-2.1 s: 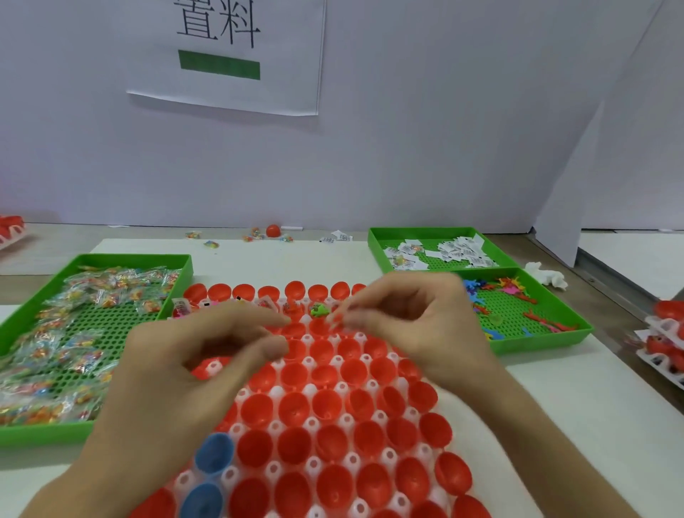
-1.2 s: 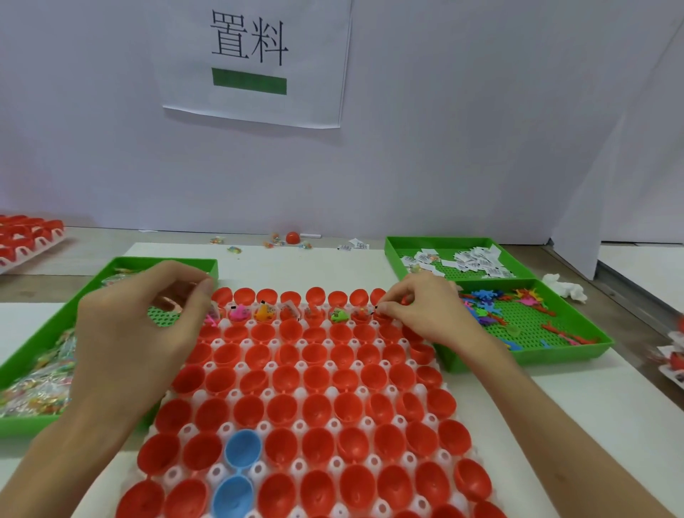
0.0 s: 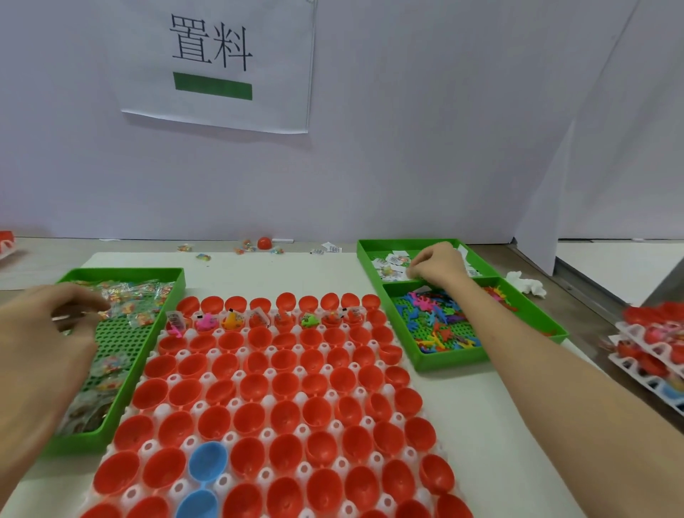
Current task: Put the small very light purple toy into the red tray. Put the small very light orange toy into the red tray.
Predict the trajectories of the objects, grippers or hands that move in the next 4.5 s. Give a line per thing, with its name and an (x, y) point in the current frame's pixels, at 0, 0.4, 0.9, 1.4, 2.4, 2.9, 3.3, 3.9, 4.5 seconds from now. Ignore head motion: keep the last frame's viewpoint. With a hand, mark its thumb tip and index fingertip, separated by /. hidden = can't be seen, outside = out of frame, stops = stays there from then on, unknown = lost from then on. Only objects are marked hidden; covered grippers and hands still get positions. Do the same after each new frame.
small brown toy: hidden hidden hidden hidden (466, 325) (454, 303) (335, 335) (288, 396) (288, 389)
white printed paper slip: hidden (423, 264) (284, 339) (264, 373) (256, 361) (258, 359) (257, 355) (279, 391) (289, 403)
small clear candy packet: (66, 318) (125, 332) (250, 362) hidden hidden hidden hidden hidden hidden
right hand: (409, 274)/(407, 271) (427, 262)/(429, 259) (299, 333)/(296, 329) (283, 376)/(271, 371) (463, 321)/(462, 330) (460, 295)/(447, 294) (344, 321)/(333, 317) (289, 369)/(281, 374) (293, 370)/(261, 363)

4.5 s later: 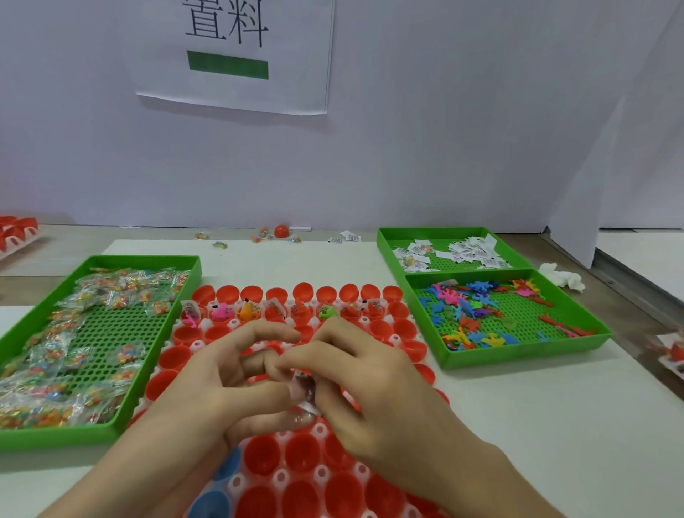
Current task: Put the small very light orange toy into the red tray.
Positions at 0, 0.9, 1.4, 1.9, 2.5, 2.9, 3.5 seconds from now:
small brown toy: (306, 389) (301, 381) (304, 358) (308, 378) (316, 365) (314, 360) (402, 303)
white printed paper slip: (307, 404) (298, 374) (297, 350) (307, 355) (319, 360) (319, 353) hidden
left hand: (316, 439)/(315, 348) (297, 392)/(292, 334) (303, 386)/(295, 355) (319, 382)/(299, 373) (299, 384)/(316, 354) (302, 378)/(310, 326) (222, 307)/(232, 300)
right hand: (311, 368)/(276, 359) (307, 379)/(298, 365) (311, 359)/(314, 345) (303, 377)/(303, 358) (307, 376)/(311, 345) (318, 363)/(324, 355) (396, 304)/(400, 301)

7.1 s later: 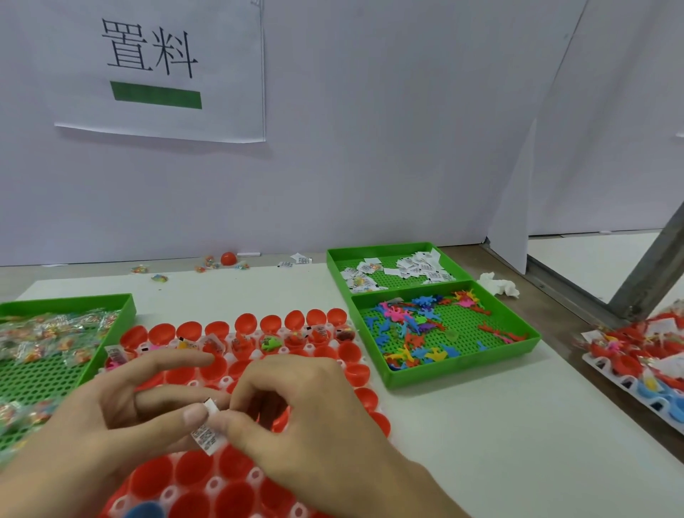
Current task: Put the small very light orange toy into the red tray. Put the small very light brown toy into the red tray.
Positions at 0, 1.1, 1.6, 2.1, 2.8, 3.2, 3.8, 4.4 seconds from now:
small blue toy: hidden hidden hidden hidden (412, 303) (392, 298) (213, 429) (226, 448)
white printed paper slip: (207, 429) hidden hidden (193, 418) (188, 412) (197, 418) (215, 415) hidden
right hand: (206, 415)/(228, 423) (401, 342)/(398, 339) (415, 341)/(384, 358) (392, 338)/(369, 334) (412, 294)/(409, 286) (392, 284)/(391, 274) (225, 417)/(218, 415) (240, 421)/(212, 428)

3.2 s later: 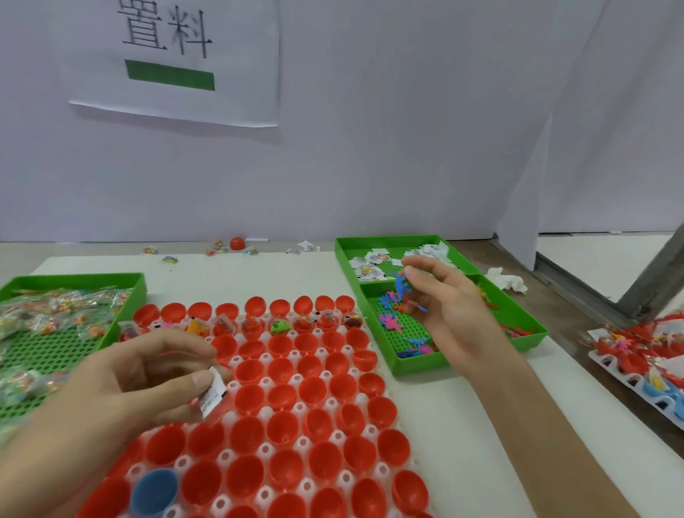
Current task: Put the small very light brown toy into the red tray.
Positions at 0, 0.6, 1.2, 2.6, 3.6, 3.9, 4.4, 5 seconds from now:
small blue toy: (403, 286) (231, 401) (244, 419) (235, 367) (207, 343) (141, 332) (114, 379) (105, 388)
white printed paper slip: (212, 392) (228, 390) hidden (214, 367) (183, 349) (123, 340) hidden hidden
left hand: (211, 412)/(212, 362) (225, 388)/(228, 369) (232, 397)/(245, 368) (221, 384)/(227, 346) (194, 367)/(189, 329) (47, 333)/(62, 324) (31, 370)/(53, 343) (33, 368)/(47, 343)
right hand: (404, 272)/(403, 262) (237, 393)/(232, 390) (252, 397)/(227, 401) (235, 377)/(231, 356) (198, 362)/(205, 339) (140, 334)/(138, 327) (104, 381)/(101, 373) (84, 392)/(79, 375)

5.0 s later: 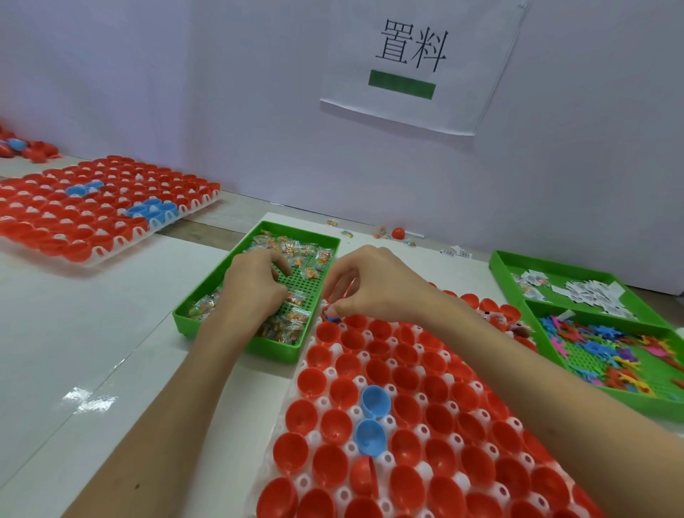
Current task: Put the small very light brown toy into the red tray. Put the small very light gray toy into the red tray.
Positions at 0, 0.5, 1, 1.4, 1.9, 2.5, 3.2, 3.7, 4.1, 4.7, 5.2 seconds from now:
white printed paper slip: hidden hidden hidden hidden hidden (541, 282) (569, 304) outside outside hidden hidden
small clear candy packet: hidden hidden hidden hidden hidden hidden (496, 288) outside hidden hidden hidden
left hand: (279, 286)/(290, 271) (263, 280)/(290, 270) (262, 272)/(292, 268) (279, 269)/(297, 268) (273, 279)/(297, 269) (278, 278)/(298, 265) (484, 285)/(491, 263) outside outside unknown
right hand: (326, 312)/(323, 300) (544, 269)/(536, 270) (521, 291)/(525, 284) (528, 297)/(534, 294) (541, 298)/(530, 290) (537, 289)/(544, 288) (561, 310)/(560, 316) outside outside unknown

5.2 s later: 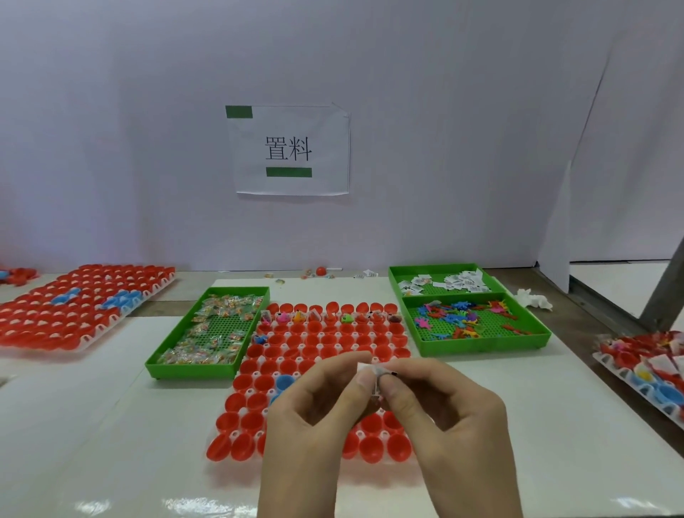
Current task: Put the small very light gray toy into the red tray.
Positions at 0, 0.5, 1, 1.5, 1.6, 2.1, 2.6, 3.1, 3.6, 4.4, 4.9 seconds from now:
small pink toy: (422, 323) (422, 323) (422, 323) (422, 323) (420, 320) (382, 266) (345, 297) (343, 314) (308, 306) hidden hidden
white printed paper slip: (373, 375) (377, 332) (361, 272) (338, 276) (339, 279) (340, 276) (343, 294) (347, 321) hidden hidden hidden
left hand: (385, 375)/(377, 352) (382, 345)/(386, 321) (360, 276)/(363, 267) (338, 276)/(341, 274) (340, 280)/(343, 281) (341, 279)/(340, 285) (355, 297)/(356, 302) (348, 313)/(350, 318) (309, 312)/(313, 301) unknown
right hand: (379, 391)/(374, 367) (386, 340)/(384, 325) (410, 263)/(397, 260) (424, 305)/(417, 299) (419, 321)/(417, 314) (374, 278)/(379, 260) (347, 298)/(353, 286) (341, 314)/(346, 302) (309, 307)/(309, 300) unknown

